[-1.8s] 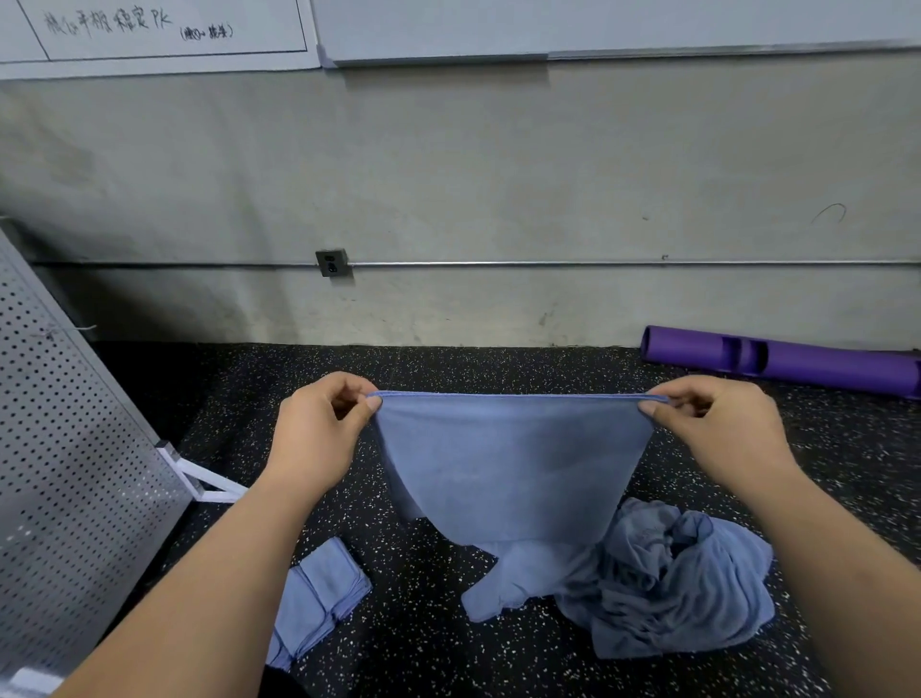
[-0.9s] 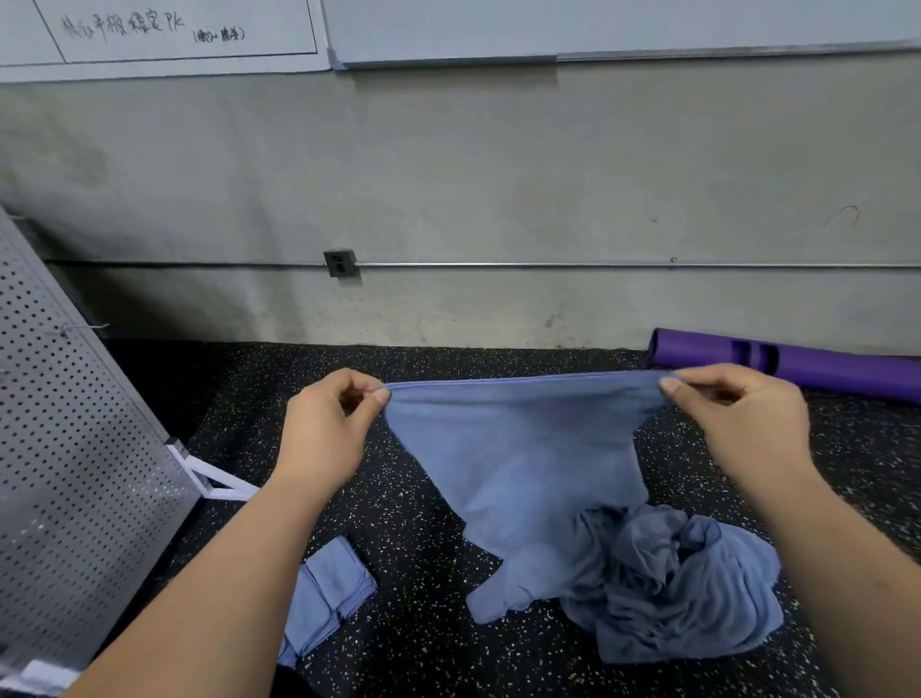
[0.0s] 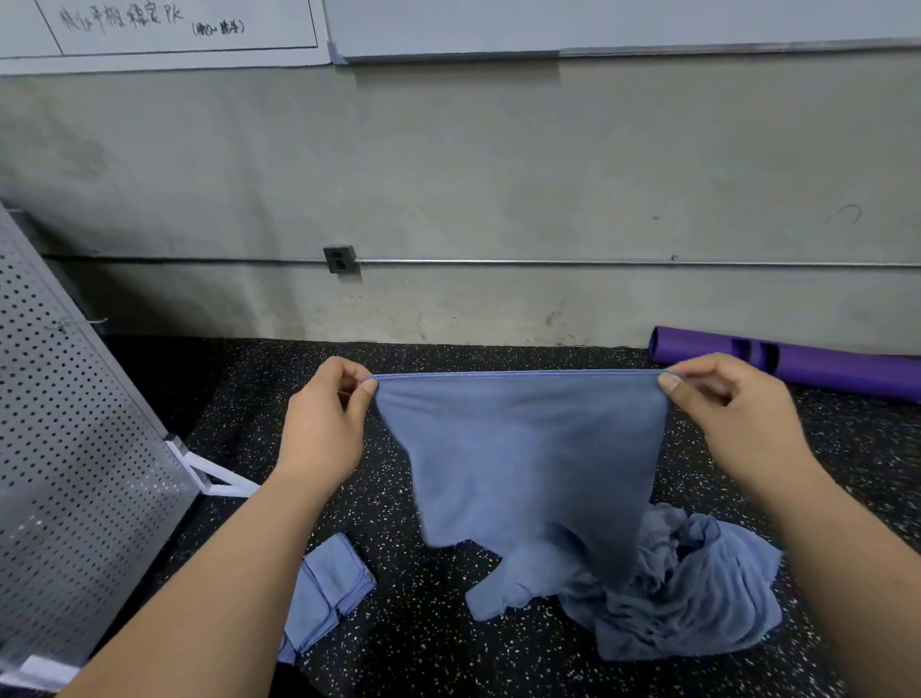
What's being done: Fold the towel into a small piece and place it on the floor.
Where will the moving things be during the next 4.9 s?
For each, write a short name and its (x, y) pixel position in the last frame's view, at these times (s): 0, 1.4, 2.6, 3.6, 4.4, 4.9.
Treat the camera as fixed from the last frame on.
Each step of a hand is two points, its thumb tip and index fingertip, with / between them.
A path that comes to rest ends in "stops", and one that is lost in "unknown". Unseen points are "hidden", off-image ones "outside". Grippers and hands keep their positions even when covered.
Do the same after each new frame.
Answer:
blue towel: (530, 461) (512, 490) (565, 475) (530, 492) (529, 504) (517, 493)
left hand: (367, 383)/(368, 385) (506, 439)/(506, 438) (485, 465)/(501, 437) (477, 437)/(472, 439) (466, 432)/(451, 435) (451, 431)/(439, 434)
right hand: (665, 383)/(667, 382) (533, 436)/(529, 429) (584, 402)/(573, 396) (600, 423)/(587, 417) (574, 443)/(565, 440) (570, 444)/(564, 439)

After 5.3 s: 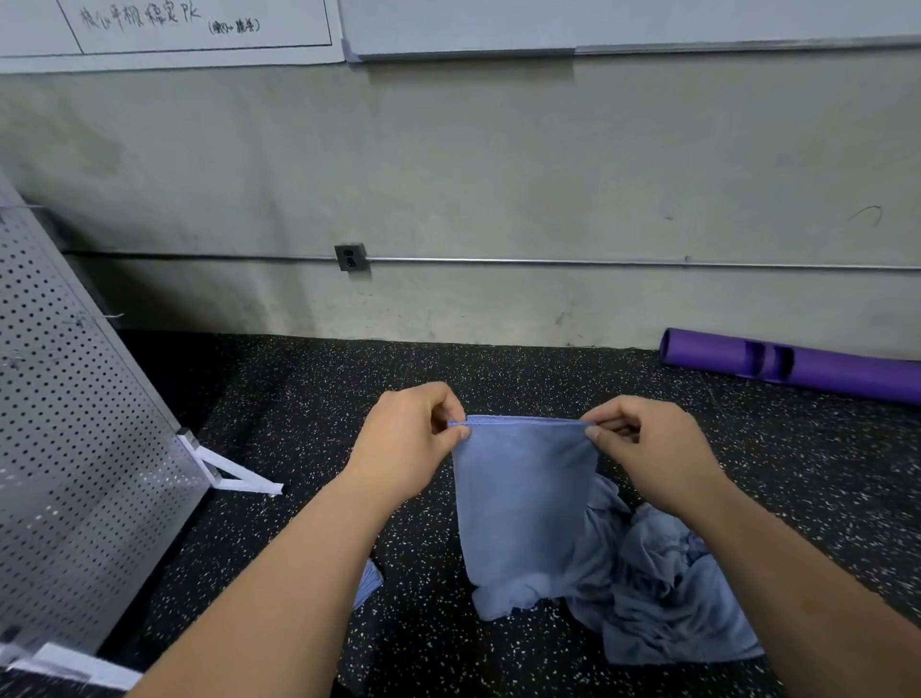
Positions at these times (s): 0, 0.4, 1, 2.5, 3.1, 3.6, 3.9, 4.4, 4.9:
blue towel: (524, 496) (526, 489) (535, 479) (518, 472) (524, 442) (519, 435) (516, 432) (513, 463) (514, 485)
left hand: (462, 430)/(457, 426) (457, 418)/(466, 412) (460, 416)/(465, 390) (463, 393)/(467, 392) (408, 376)/(411, 382) (400, 370)/(404, 374) (398, 372)/(405, 372) (510, 403)/(502, 391) (540, 430)/(534, 429)
right hand: (589, 432)/(584, 424) (595, 426)/(589, 417) (570, 423)/(569, 399) (561, 507)/(583, 493) (620, 430)/(633, 414) (624, 434)/(616, 415) (622, 434)/(618, 426) (584, 417)/(571, 412) (565, 427)/(556, 420)

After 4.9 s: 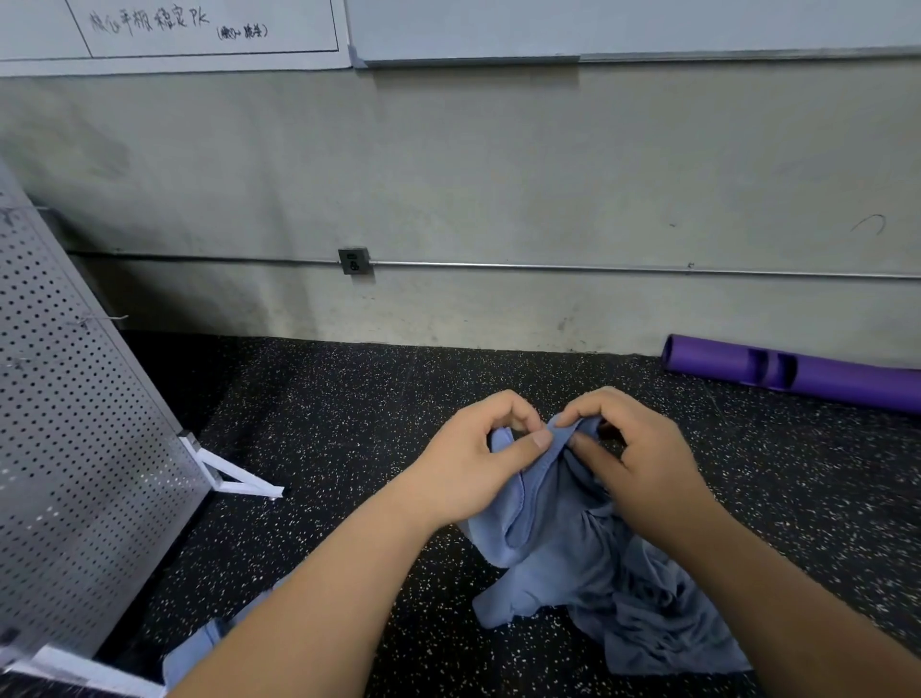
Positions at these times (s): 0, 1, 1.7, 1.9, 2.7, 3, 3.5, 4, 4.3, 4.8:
blue towel: (518, 492) (521, 466) (532, 473) (531, 472) (531, 480) (531, 428) (537, 452) (531, 448) (552, 478) (550, 416)
left hand: (545, 437)/(538, 436) (514, 414)/(518, 418) (529, 426)/(533, 428) (530, 426)/(532, 431) (523, 428)/(527, 425) (408, 392)/(431, 367) (429, 408)/(425, 406) (437, 420)/(427, 412) (424, 411)/(427, 411) (413, 363)/(409, 373)
right hand: (570, 435)/(561, 428) (579, 422)/(575, 401) (580, 416)/(581, 410) (579, 421)/(578, 400) (588, 425)/(585, 411) (654, 395)/(654, 377) (669, 420)/(663, 413) (680, 411)/(673, 407) (670, 423)/(662, 423) (704, 370)/(694, 365)

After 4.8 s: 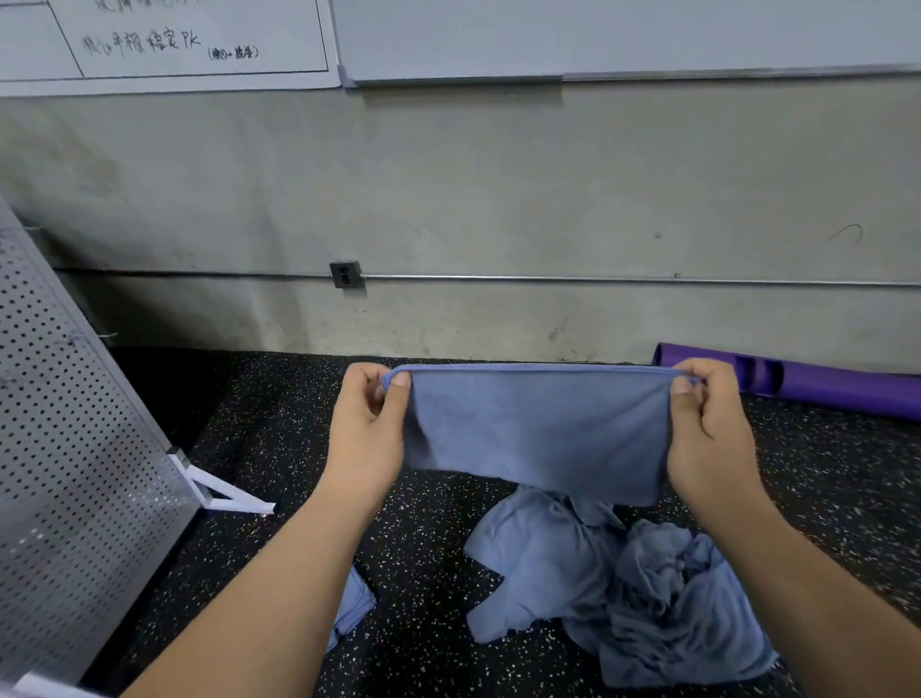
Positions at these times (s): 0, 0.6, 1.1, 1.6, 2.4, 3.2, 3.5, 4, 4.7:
blue towel: (535, 427) (521, 494) (525, 447) (526, 466) (527, 462) (531, 457) (530, 458) (533, 473) (526, 480)
left hand: (400, 377)/(397, 387) (416, 405)/(418, 427) (388, 384)/(393, 401) (417, 428)/(413, 408) (429, 456)/(428, 424) (422, 412)/(418, 445) (412, 394)/(412, 441) (437, 426)/(433, 454) (446, 458)/(429, 428)
right hand: (684, 380)/(674, 375) (612, 435)/(601, 449) (645, 404)/(640, 403) (625, 424)/(613, 411) (622, 459)/(617, 421) (634, 429)/(623, 449) (627, 419)/(612, 434) (625, 429)/(633, 472) (609, 462)/(598, 432)

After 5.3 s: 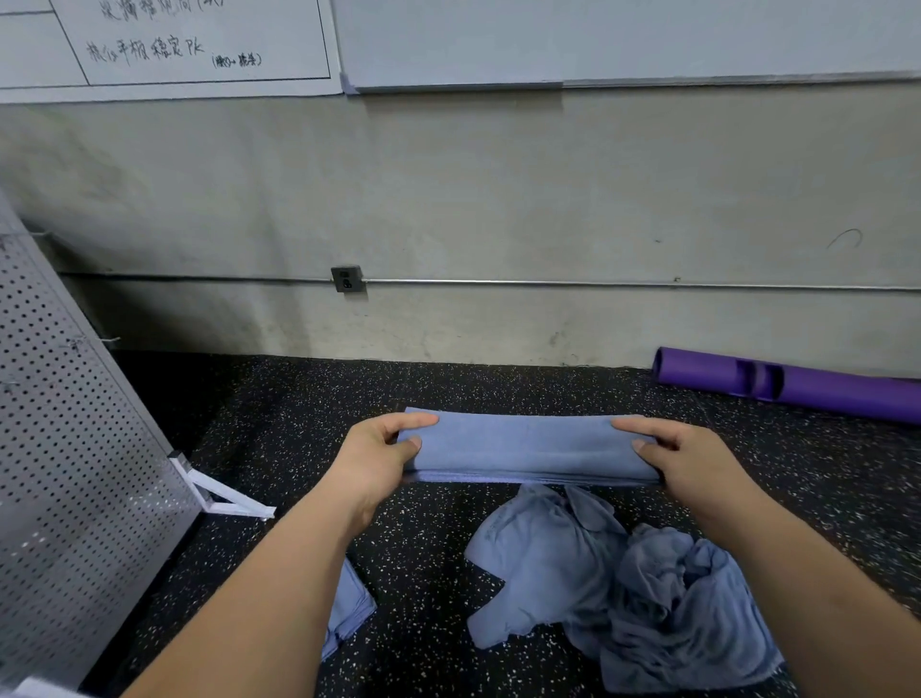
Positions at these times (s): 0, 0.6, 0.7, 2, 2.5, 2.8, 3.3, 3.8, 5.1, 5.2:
blue towel: (530, 448) (536, 457) (534, 458) (520, 445) (524, 468) (501, 496) (412, 560) (325, 620) (234, 653) (237, 654)
left hand: (420, 439)/(437, 420) (463, 442)/(459, 406) (469, 437)/(467, 404) (479, 414)/(478, 403) (490, 423)/(491, 431) (477, 438)/(474, 460) (382, 508)/(378, 542) (300, 608)/(294, 568) (220, 677)/(190, 651) (225, 682)/(202, 646)
right hand: (635, 443)/(614, 423) (596, 452)/(591, 417) (590, 451)/(582, 416) (564, 423)/(576, 395) (553, 425)/(548, 422) (520, 445)/(516, 451) (416, 517)/(412, 515) (328, 597)/(334, 544) (254, 655)/(232, 616) (256, 660)/(232, 622)

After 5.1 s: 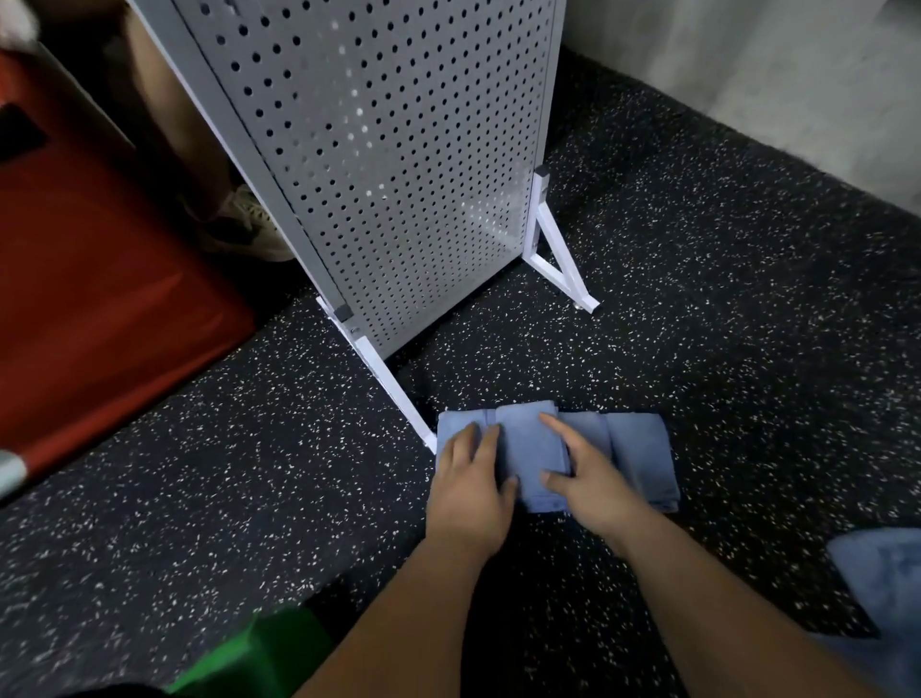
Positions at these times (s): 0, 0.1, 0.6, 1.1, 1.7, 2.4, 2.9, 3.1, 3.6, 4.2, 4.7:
blue towel: (885, 655) (885, 655) (885, 655) (885, 655) (885, 655) (885, 655) outside outside outside outside outside
left hand: (513, 472)/(492, 419) (513, 478)/(502, 421) (511, 491)/(513, 434) (587, 515)/(578, 449) outside/(832, 611) outside/(874, 692) outside/(905, 685) outside outside unknown
right hand: (548, 474)/(541, 416) (544, 476)/(535, 418) (531, 474)/(538, 420) (612, 518)/(623, 451) outside outside outside outside outside unknown

